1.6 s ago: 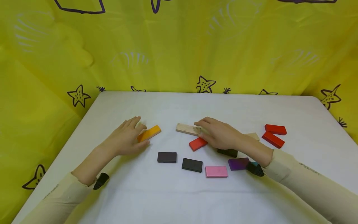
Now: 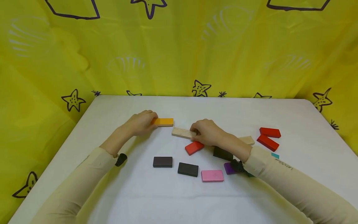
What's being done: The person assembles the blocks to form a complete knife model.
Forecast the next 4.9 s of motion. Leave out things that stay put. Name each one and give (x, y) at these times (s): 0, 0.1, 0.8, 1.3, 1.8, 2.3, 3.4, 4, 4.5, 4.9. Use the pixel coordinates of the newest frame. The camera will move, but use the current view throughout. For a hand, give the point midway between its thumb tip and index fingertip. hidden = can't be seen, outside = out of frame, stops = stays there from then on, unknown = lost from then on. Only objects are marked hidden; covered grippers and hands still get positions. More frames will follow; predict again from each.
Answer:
long natural wood block: (184, 133) (184, 133) (184, 133) (187, 128) (186, 122) stops
right hand: (194, 136) (194, 136) (194, 136) (197, 130) (195, 123) (193, 122) (207, 124) (215, 136) (221, 143) (226, 143)

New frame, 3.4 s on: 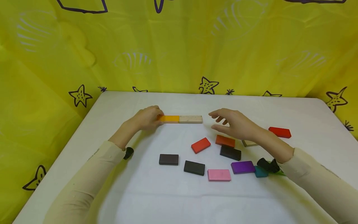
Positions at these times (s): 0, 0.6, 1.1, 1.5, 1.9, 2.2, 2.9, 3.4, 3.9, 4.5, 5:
orange block: (225, 141) (225, 141) (225, 141) (225, 141) (225, 141) (225, 141) (225, 141) (223, 133) (218, 125) (214, 121) (211, 119)
right hand: (214, 122) (223, 135) (229, 142) (233, 143) (233, 143) (233, 143) (233, 143) (231, 136) (225, 127) (221, 123) (219, 120)

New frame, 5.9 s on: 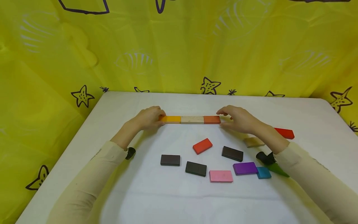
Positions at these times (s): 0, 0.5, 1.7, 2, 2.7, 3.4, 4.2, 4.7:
short natural wood block: (254, 142) (254, 142) (254, 141) (254, 142) (250, 140) (238, 126) (230, 120) (229, 120)
right hand: (222, 120) (235, 128) (260, 142) (260, 144) (256, 142) (242, 128) (234, 121) (233, 121)

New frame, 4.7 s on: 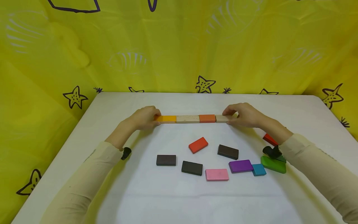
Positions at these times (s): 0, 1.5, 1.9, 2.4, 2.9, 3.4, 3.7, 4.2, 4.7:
dark red block: hidden hidden hidden hidden (276, 129) (276, 129) (277, 130) (274, 128) (259, 123)
right hand: (228, 119) (237, 119) (250, 121) (265, 124) (277, 127) (281, 130) (283, 132) (281, 131) (265, 126)

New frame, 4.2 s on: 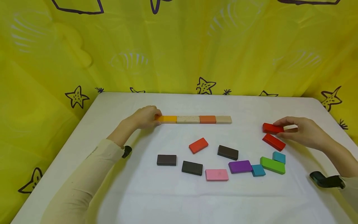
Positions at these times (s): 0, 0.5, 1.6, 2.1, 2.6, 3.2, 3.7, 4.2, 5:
dark red block: (273, 129) (258, 124) (241, 120) stops
right hand: (280, 132) (265, 127) (246, 121) (244, 121) (244, 121) (244, 122) (244, 119) (245, 127) (235, 152)

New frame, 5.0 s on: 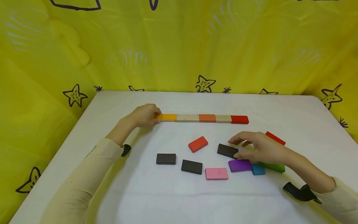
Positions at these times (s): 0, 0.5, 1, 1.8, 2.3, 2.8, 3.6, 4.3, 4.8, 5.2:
dark brown block: (228, 151) (228, 151) (227, 151) (219, 138) (211, 132) (207, 132) (202, 127) (200, 126) stops
right hand: (235, 151) (233, 153) (234, 154) (227, 141) (219, 135) (214, 133) (209, 129) stops

